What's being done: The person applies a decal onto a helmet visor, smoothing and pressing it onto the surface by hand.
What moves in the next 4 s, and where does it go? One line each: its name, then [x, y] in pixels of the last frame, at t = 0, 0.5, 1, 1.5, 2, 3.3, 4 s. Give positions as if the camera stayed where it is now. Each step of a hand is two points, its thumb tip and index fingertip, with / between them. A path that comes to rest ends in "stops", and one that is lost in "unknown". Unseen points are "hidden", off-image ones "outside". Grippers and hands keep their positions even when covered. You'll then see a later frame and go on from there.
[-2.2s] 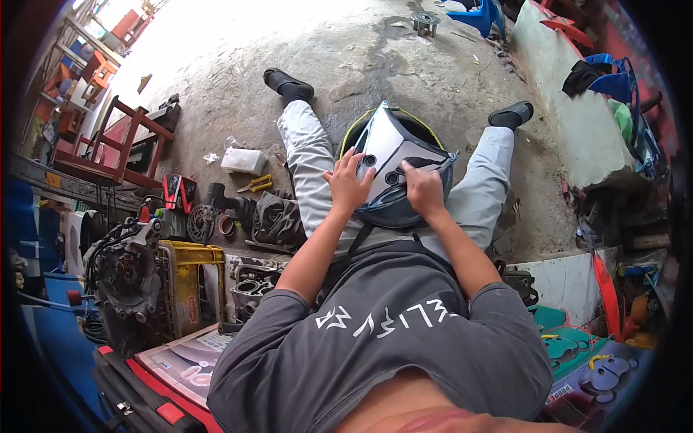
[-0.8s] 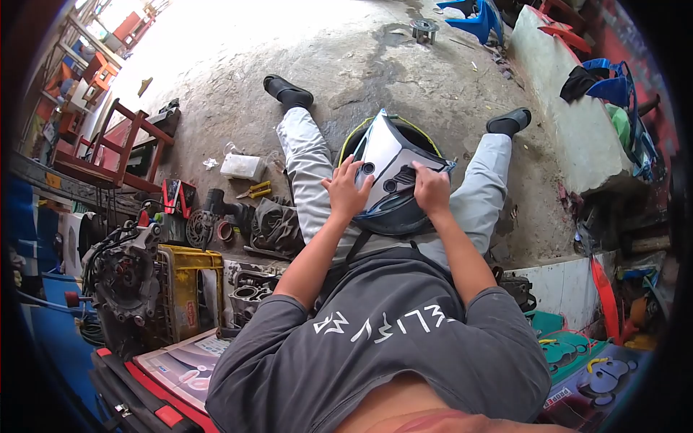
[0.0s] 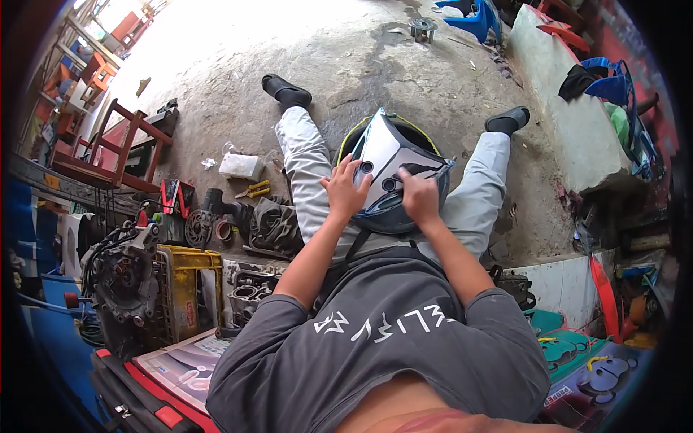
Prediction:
right hand: [410, 181]/[403, 171] [413, 179]/[410, 166] [426, 176]/[425, 164] [402, 183]/[399, 174] [430, 172]/[429, 161] [417, 158]/[418, 156] [406, 167]/[404, 164]

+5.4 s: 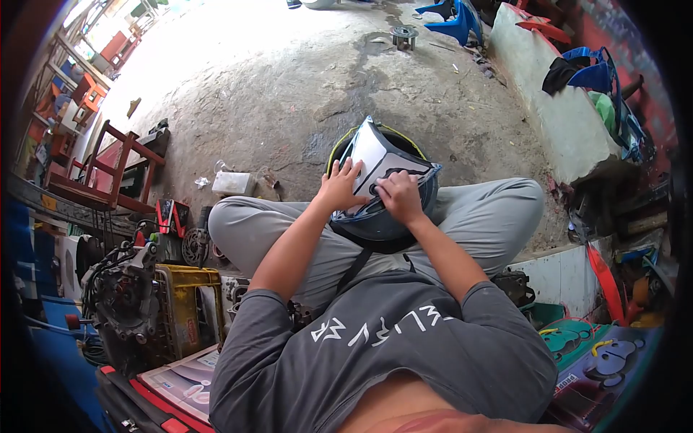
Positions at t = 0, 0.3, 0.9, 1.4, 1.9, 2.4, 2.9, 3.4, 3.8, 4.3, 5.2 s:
right hand: [383, 185]/[383, 180] [386, 181]/[387, 176] [390, 175]/[391, 171] [390, 176]/[390, 172] [384, 185]/[386, 184] [394, 173]/[395, 168] [383, 183]/[383, 179] [389, 177]/[388, 172] [391, 176]/[390, 170] [395, 172]/[396, 169] [384, 180]/[384, 175]

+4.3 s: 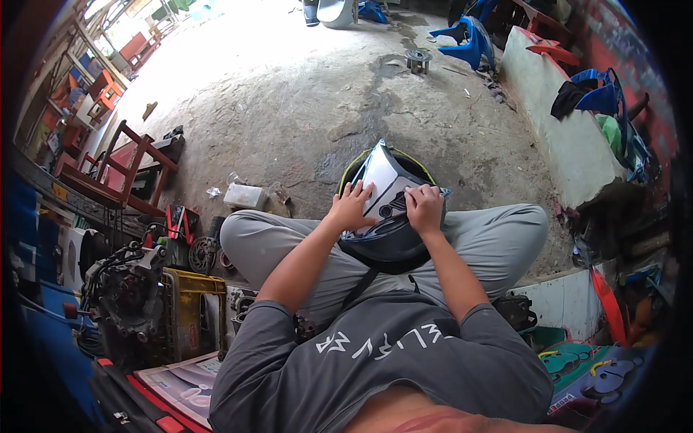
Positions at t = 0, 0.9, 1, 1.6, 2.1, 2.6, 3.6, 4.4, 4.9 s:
right hand: [405, 196]/[406, 192] [394, 203]/[394, 198] [395, 204]/[394, 199] [397, 202]/[395, 198] [405, 195]/[404, 190] [395, 203]/[394, 198] [390, 208]/[390, 204] [398, 202]/[396, 196] [406, 198]/[405, 193]

